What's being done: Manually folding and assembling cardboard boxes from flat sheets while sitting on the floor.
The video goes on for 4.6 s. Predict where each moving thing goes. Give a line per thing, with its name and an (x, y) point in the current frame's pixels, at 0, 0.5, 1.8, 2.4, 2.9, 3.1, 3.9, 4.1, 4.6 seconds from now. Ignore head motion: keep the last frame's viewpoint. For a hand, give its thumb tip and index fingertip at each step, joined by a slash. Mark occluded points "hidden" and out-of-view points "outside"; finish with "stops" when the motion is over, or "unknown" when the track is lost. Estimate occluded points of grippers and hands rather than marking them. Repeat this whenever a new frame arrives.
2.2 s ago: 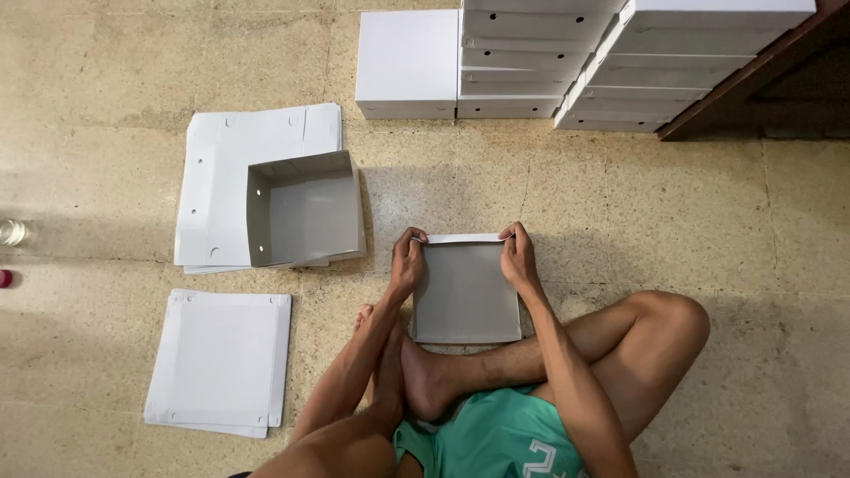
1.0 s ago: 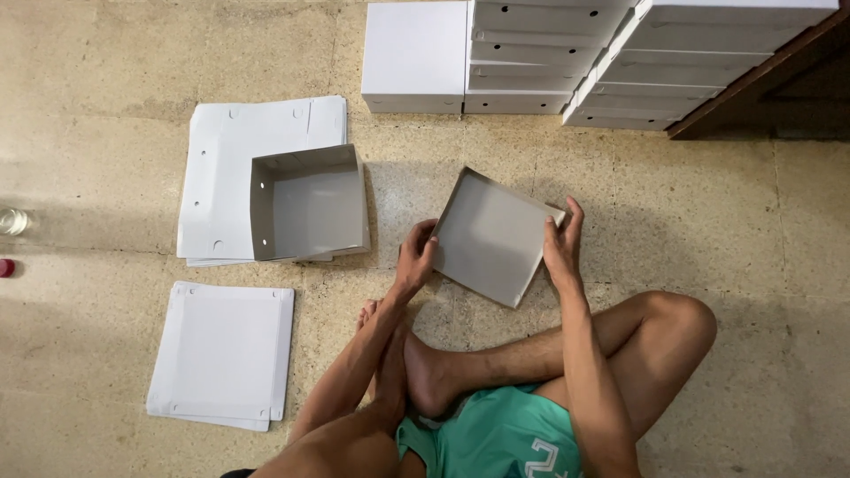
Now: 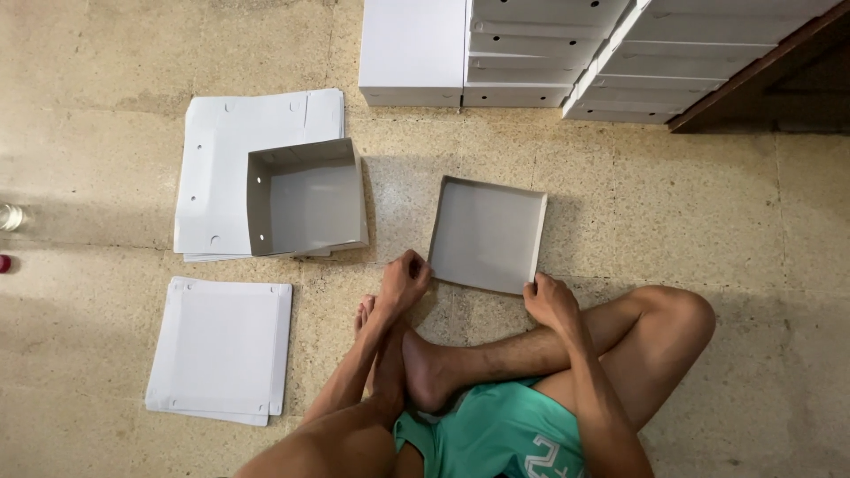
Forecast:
shallow white cardboard box lid: (487, 236) (479, 240) (475, 228) (475, 215) (476, 212) (479, 209) (471, 202) (460, 204) (508, 258)
left hand: (427, 267)/(423, 271) (430, 280)/(416, 286) (423, 268)/(416, 280) (425, 265)/(420, 248) (427, 261)/(422, 254) (426, 254)/(422, 251) (399, 249)/(408, 243) (385, 249)/(396, 237) (439, 281)/(421, 293)
right hand: (531, 284)/(535, 295) (527, 287)/(537, 297) (521, 275)/(531, 292) (520, 268)/(527, 259) (518, 266)/(522, 261) (522, 260)/(525, 265) (520, 263)/(525, 245) (495, 286)/(510, 256) (509, 271)/(493, 249)

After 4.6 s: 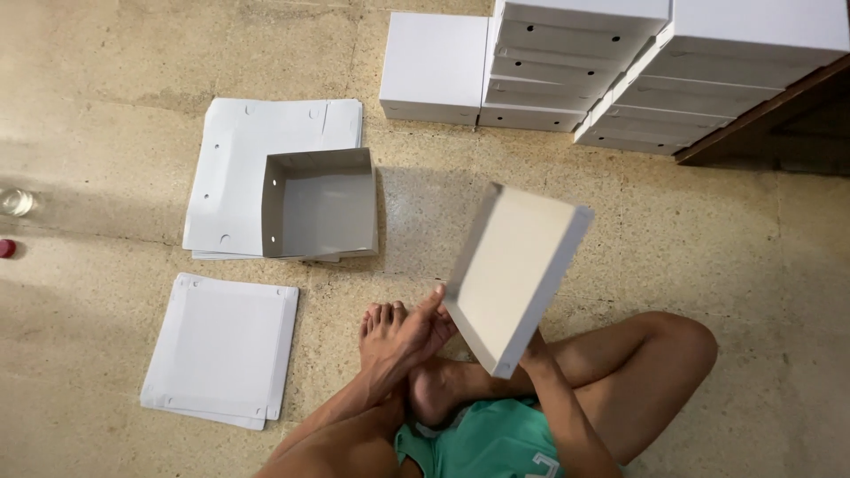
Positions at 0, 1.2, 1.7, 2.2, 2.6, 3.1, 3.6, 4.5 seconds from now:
shallow white cardboard box lid: (515, 276) (572, 254) (564, 243) (465, 244) (426, 233) (420, 237) (426, 239) (428, 240)
deep cardboard box base with holes: (320, 204) (364, 230) (438, 246) (389, 236) hidden hidden hidden hidden
left hand: (445, 296)/(425, 307) (410, 279)/(421, 277) (478, 297)/(486, 287) (393, 281)/(408, 274) (369, 266)/(375, 265) (365, 272)/(370, 274) (374, 284)/(375, 288) (376, 293)/(375, 290)
right hand: (517, 289)/(501, 267) (572, 278)/(528, 264) (566, 276)/(533, 264) (518, 242)/(510, 252) (479, 229)/(479, 241) (470, 251)/(481, 244) (481, 275)/(483, 285) (482, 285)/(485, 304)

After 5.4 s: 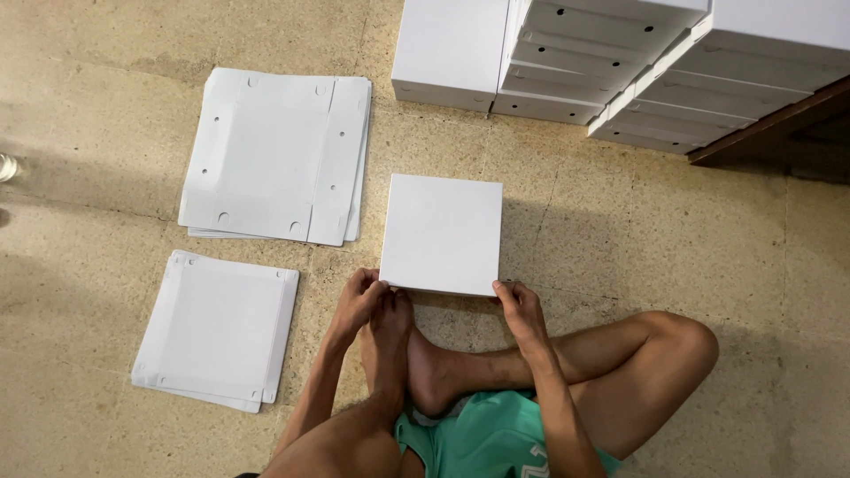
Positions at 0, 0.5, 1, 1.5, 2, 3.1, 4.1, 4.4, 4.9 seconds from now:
shallow white cardboard box lid: (441, 235) (443, 232) (446, 229) (447, 229) (449, 232) (470, 245) (440, 224) (402, 195) (402, 76)
left hand: (388, 287)/(384, 285) (401, 284)/(384, 278) (406, 275)/(386, 271) (406, 273)/(385, 267) (426, 273)/(381, 251) (425, 271)/(411, 251) (385, 259)/(378, 242) (346, 236)/(347, 221) (342, 112)/(348, 110)
right hand: (495, 282)/(500, 303) (491, 283)/(496, 300) (495, 282)/(498, 299) (494, 286)/(496, 298) (466, 311)/(466, 309) (527, 282)/(525, 271) (493, 278)/(488, 265) (463, 251)/(456, 239) (462, 132)/(459, 132)

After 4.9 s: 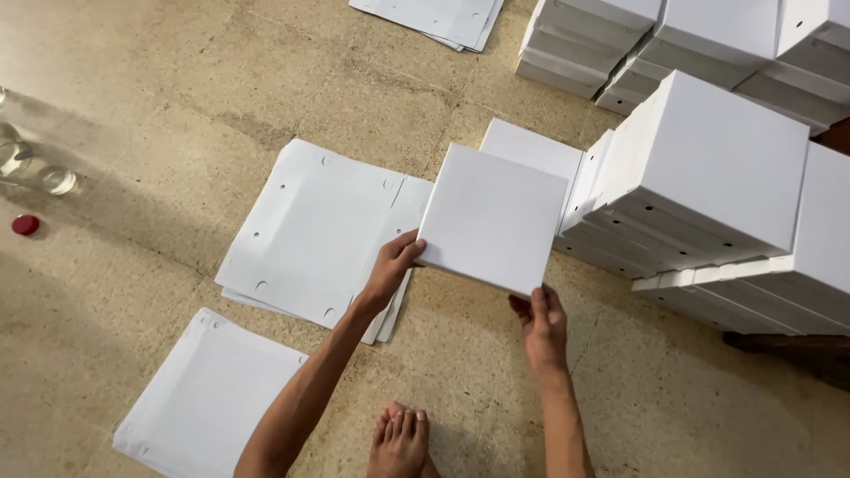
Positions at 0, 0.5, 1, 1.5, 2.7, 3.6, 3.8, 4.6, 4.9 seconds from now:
shallow white cardboard box lid: (490, 219) (529, 142) (546, 134) (552, 180) stops
deep cardboard box base with holes: hidden (511, 197) (525, 189) (525, 233) stops
flat die-cut cardboard sheet: (323, 236) (323, 236) (323, 236) (323, 236) (336, 226) (337, 225) (335, 220) (307, 162) (430, 159)
left hand: (427, 242)/(427, 232) (470, 169)/(468, 166) (476, 165)/(478, 161) (387, 256)/(377, 235) (368, 271)/(355, 246) (365, 272)/(351, 247) (364, 272)/(351, 248) (367, 290)/(334, 273) (355, 279)/(338, 258)
right hand: (537, 289)/(530, 281) (565, 214)/(552, 221) (563, 228)/(552, 226) (468, 287)/(471, 275) (405, 185)/(412, 169) (411, 189)/(438, 176) (403, 216)/(434, 199) (355, 220)/(348, 212) (455, 261)/(452, 256)

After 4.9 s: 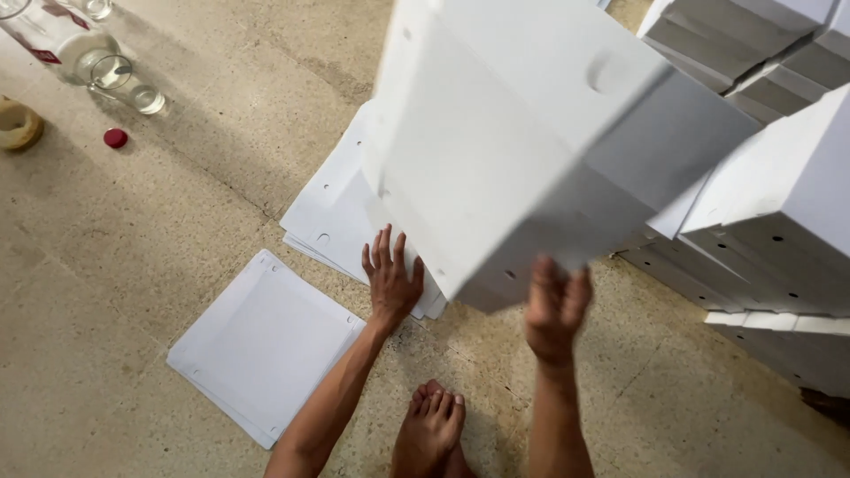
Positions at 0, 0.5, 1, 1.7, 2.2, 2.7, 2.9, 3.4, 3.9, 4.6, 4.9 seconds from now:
flat die-cut cardboard sheet: (525, 146) (674, 433) (587, 430) (590, 424) (606, 439) (574, 406) (574, 403) (590, 386) (595, 381) (567, 387) (565, 386)
left hand: (417, 259)/(404, 236) (411, 273)/(404, 250) (412, 283)/(407, 259) (424, 331)/(426, 314) (527, 412)/(506, 363) (496, 392)/(493, 359) (494, 404)/(486, 373) (488, 359)/(490, 334) (467, 371)/(499, 372) (487, 367)/(486, 337) (483, 365)/(525, 298)
right hand: (542, 267)/(540, 261) outside outside outside (545, 426)/(550, 413) (642, 472)/(677, 464) outside/(676, 470) outside/(655, 477) outside (632, 471)/(658, 475) (630, 463)/(689, 417)

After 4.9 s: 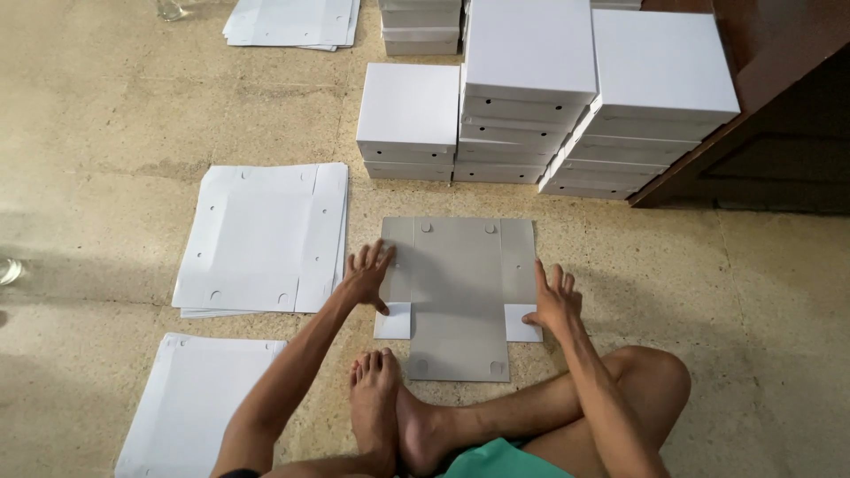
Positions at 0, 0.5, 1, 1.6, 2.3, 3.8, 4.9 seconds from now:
flat die-cut cardboard sheet: (458, 296) (450, 285) (450, 302) (452, 308) (458, 307) (448, 310) (491, 282)
left hand: (388, 313)/(391, 247) (409, 240)/(399, 206) (399, 288)/(393, 275) (412, 297)/(398, 273) (413, 294)/(402, 271) (375, 286)/(353, 272) (420, 328)/(394, 310)
right hand: (525, 319)/(539, 263) (522, 300)/(507, 238) (506, 332)/(507, 258) (510, 336)/(508, 285) (492, 246)/(510, 218) (493, 290)/(506, 261) (581, 277)/(588, 284)

